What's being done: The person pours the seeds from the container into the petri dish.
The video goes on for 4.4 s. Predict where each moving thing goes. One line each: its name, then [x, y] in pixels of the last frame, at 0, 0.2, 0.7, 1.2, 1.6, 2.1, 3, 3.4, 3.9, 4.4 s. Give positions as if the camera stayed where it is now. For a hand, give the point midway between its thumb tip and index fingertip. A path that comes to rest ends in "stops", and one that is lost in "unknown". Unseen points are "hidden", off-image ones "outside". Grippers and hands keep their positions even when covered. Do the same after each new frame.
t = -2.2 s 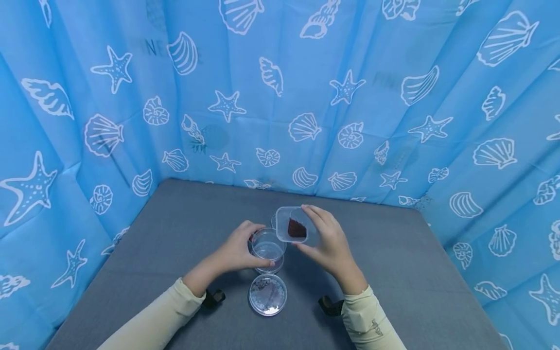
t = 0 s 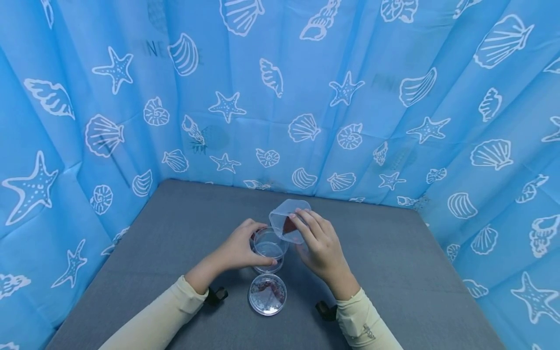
clear square plastic seed container: [290, 221] [290, 221] [290, 221] [289, 221] [288, 221] [289, 221] [290, 221] [291, 221] [293, 224] [307, 220]
right hand: [299, 228] [299, 228] [299, 229] [298, 229] [298, 229] [298, 229] [301, 229] [301, 229] [308, 225] [319, 221]

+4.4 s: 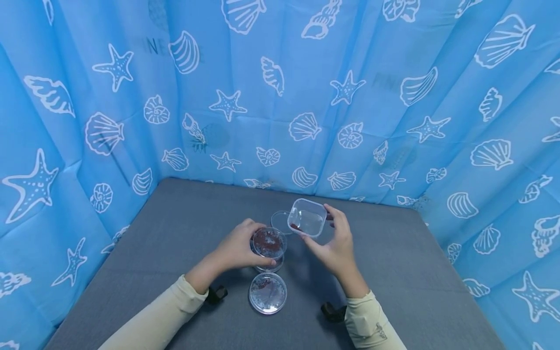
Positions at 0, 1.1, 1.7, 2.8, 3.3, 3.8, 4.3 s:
clear square plastic seed container: [308, 219] [333, 224] [343, 229] [348, 230] stops
right hand: [319, 220] [345, 222] [355, 227] [362, 227] [337, 219] [314, 223] [307, 223]

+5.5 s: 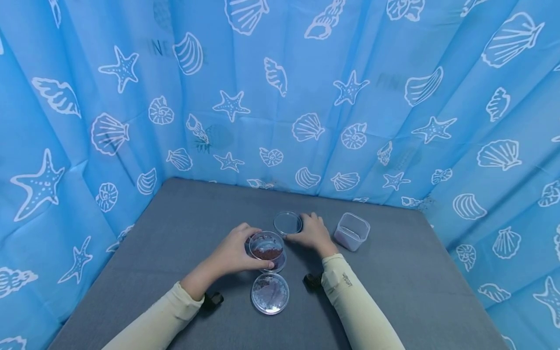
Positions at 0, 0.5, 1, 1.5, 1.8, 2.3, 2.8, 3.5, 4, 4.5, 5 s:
clear petri dish lid: [288, 224] [288, 223] [289, 225] [291, 226] [294, 227] [299, 226] [303, 228] [307, 228] [306, 230] [303, 234] [297, 239]
right hand: [298, 225] [298, 225] [299, 227] [300, 225] [301, 225] [303, 224] [304, 224] [305, 224] [304, 229] [303, 234] [297, 240]

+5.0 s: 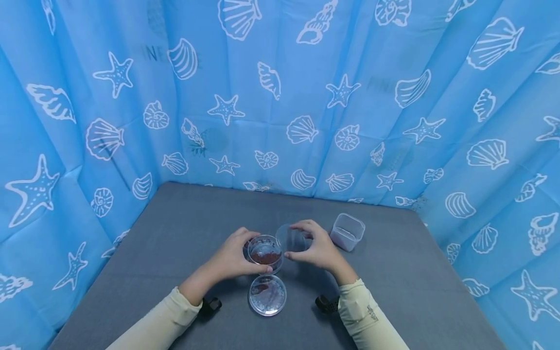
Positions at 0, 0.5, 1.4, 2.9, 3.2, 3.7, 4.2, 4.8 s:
clear petri dish lid: [292, 239] [283, 244] [278, 249] [272, 249] stops
right hand: [293, 241] [287, 246] [286, 249] [284, 247] [284, 248] [284, 248] [284, 248] [284, 253]

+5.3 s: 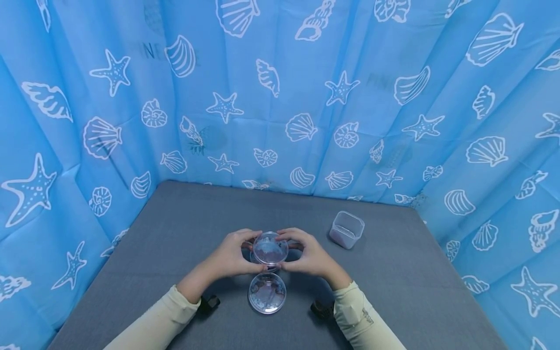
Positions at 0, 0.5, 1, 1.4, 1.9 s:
clear petri dish base: [270, 249] [268, 238] [266, 225] stops
clear petri dish lid: [271, 247] [269, 236] [266, 224] stops
left hand: [271, 249] [269, 237] [266, 224] stops
right hand: [283, 252] [281, 241] [278, 226] stops

